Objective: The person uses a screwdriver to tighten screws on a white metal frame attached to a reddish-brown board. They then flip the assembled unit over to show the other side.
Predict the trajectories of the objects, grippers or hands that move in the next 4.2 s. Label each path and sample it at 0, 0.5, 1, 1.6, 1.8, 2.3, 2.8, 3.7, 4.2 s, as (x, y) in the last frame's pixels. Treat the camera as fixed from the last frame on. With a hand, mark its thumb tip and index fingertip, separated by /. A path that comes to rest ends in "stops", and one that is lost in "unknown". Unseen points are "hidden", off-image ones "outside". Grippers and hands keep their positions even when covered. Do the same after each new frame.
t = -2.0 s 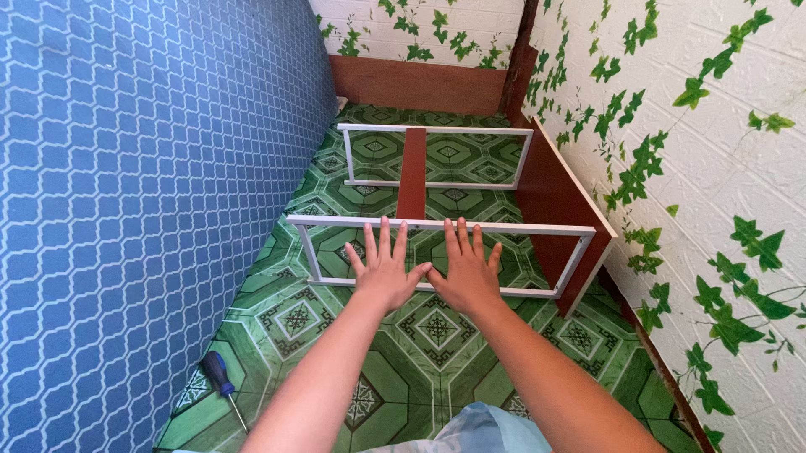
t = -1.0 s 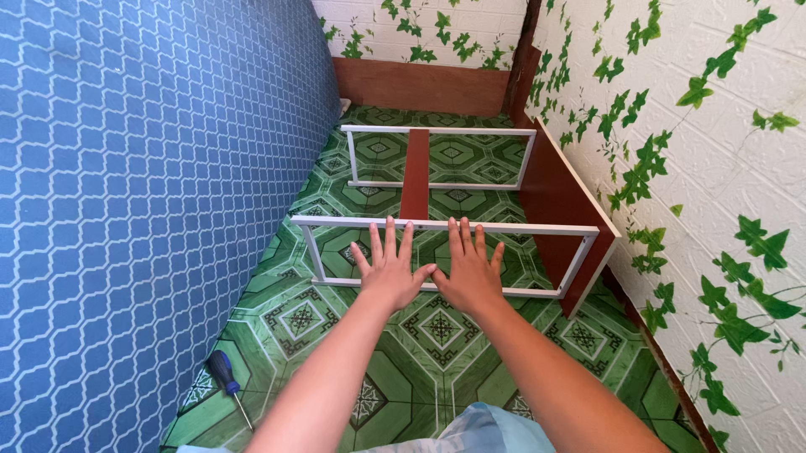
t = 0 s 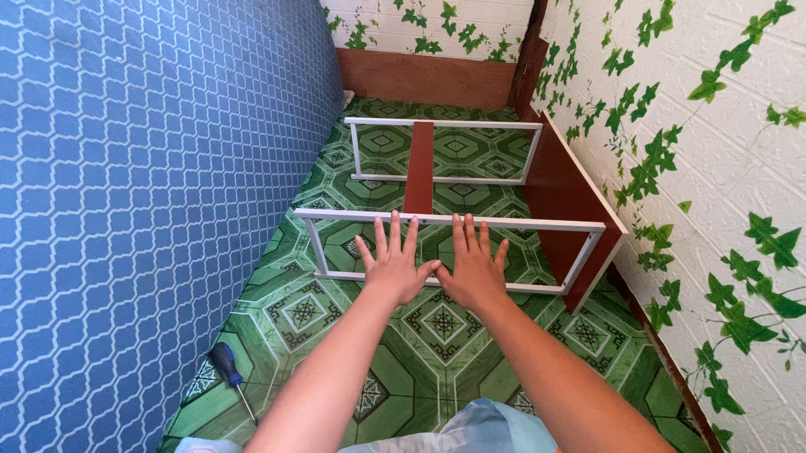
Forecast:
blue and black screwdriver: (233, 377) (233, 377) (233, 377) (233, 377) (233, 377) (233, 377) (214, 349) (319, 282) (413, 242)
left hand: (438, 262)/(412, 217) (437, 262)/(412, 216) (437, 262)/(407, 212) (416, 258)/(386, 209) (389, 253)/(362, 215) (285, 316)/(259, 300) (246, 351)/(226, 336) (325, 302)/(307, 263) (403, 225)/(398, 198)
right hand: (435, 265)/(457, 217) (434, 264)/(457, 216) (434, 263)/(455, 216) (415, 259)/(429, 211) (391, 262)/(400, 213) (301, 326)/(302, 278) (277, 352)/(272, 308) (350, 308)/(344, 264) (436, 259)/(443, 249)

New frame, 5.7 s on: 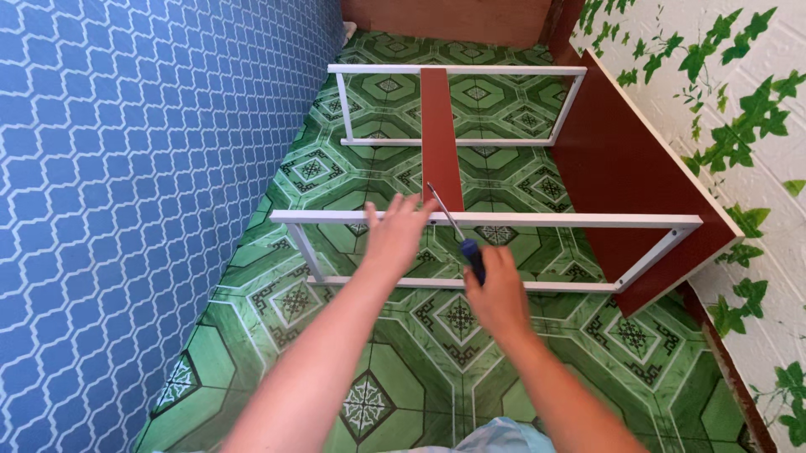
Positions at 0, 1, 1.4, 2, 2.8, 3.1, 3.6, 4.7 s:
blue and black screwdriver: (469, 248) (464, 299) (466, 295) (468, 296) (469, 291) stops
left hand: (406, 228)/(431, 203) (422, 248)/(440, 210) (420, 252)/(441, 212) (416, 249)/(442, 210) (419, 245)/(438, 212) (419, 245)/(438, 212) (417, 249)/(437, 214) (420, 252)/(441, 212)
right hand: (467, 269)/(479, 254) (457, 317)/(469, 275) (456, 312)/(471, 271) (459, 315)/(473, 274) (460, 296)/(472, 292) (459, 296)/(467, 292) (468, 295)/(468, 292) (444, 304)/(476, 289)

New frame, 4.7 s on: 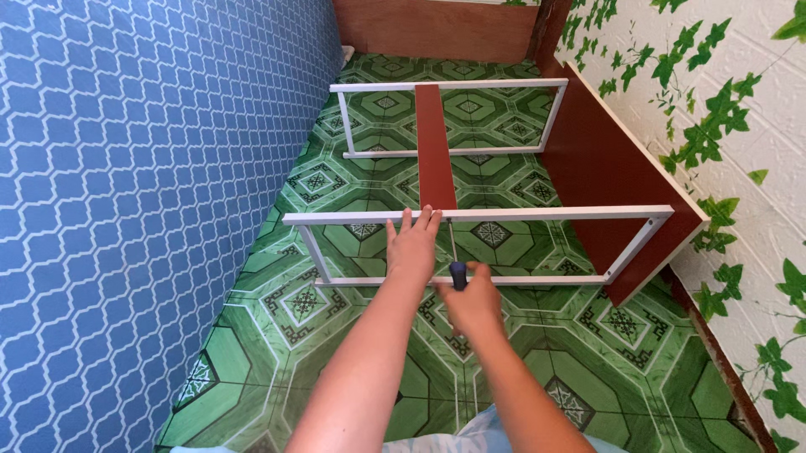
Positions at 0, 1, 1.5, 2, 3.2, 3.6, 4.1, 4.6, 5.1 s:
left hand: (419, 245)/(436, 208) (417, 244)/(433, 208) (416, 247)/(433, 208) (418, 246)/(435, 207) (418, 248)/(435, 209) (417, 254)/(436, 209) (418, 250)/(435, 208) (425, 263)/(435, 213) (422, 249)/(436, 209)
right hand: (441, 287)/(470, 274) (452, 291)/(468, 274) (442, 288)/(446, 281) (448, 279)/(444, 277) (457, 302)/(469, 281) (456, 299)/(470, 282) (442, 292)/(447, 284) (448, 285)/(440, 279) (438, 282)/(463, 286)

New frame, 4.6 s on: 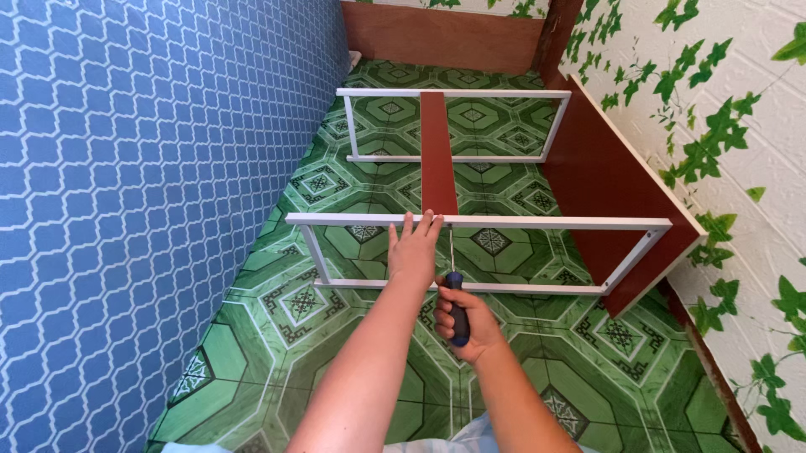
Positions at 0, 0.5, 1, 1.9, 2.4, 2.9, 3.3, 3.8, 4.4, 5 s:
left hand: (426, 267)/(437, 218) (422, 253)/(438, 213) (416, 256)/(437, 214) (419, 251)/(439, 213) (423, 252)/(441, 213) (419, 248)/(438, 210) (417, 253)/(437, 214) stops
right hand: (447, 290)/(439, 284) (438, 287)/(463, 292) (453, 293)/(471, 287) (446, 289)/(451, 295) (435, 285)/(442, 289) (461, 310)/(470, 290) (454, 301)/(465, 286) (449, 295)/(448, 283) (446, 300)/(465, 287) (446, 303)/(468, 288)

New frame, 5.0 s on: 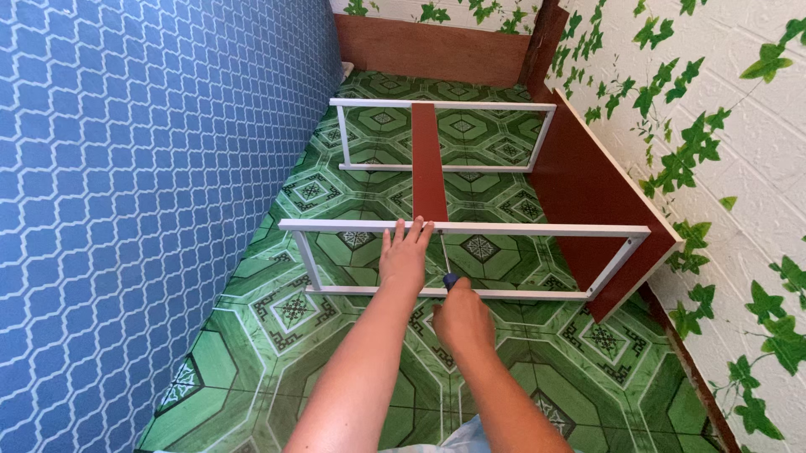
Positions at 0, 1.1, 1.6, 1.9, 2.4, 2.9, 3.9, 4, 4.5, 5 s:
right hand: (437, 310)/(459, 295) (435, 291)/(437, 278) (445, 306)/(461, 269) (443, 297)/(460, 281) (435, 289)/(441, 294) (466, 275)/(453, 280) (444, 297)/(464, 273) (442, 293)/(463, 270) (442, 282)/(450, 272) (457, 277)/(449, 281)

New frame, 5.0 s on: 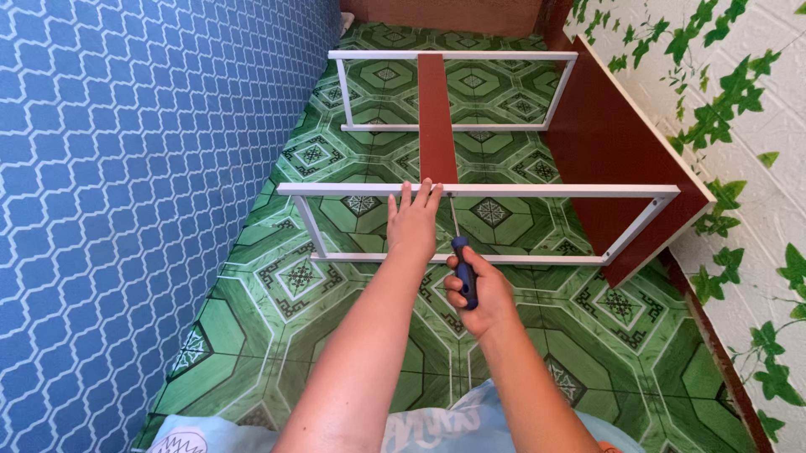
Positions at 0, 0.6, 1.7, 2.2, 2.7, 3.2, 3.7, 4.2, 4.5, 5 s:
blue and black screwdriver: (460, 245) (459, 243) (455, 225) stops
left hand: (417, 230)/(437, 183) (430, 245)/(443, 186) (420, 220)/(442, 173) stops
right hand: (468, 250)/(459, 254) (446, 260)/(460, 252) (454, 248)/(464, 240) (453, 251)/(465, 240) (443, 247)/(452, 246) (441, 236)/(442, 241) (432, 250)/(467, 214) (449, 252)/(468, 225) (441, 242)/(459, 224) (467, 236)/(455, 236)

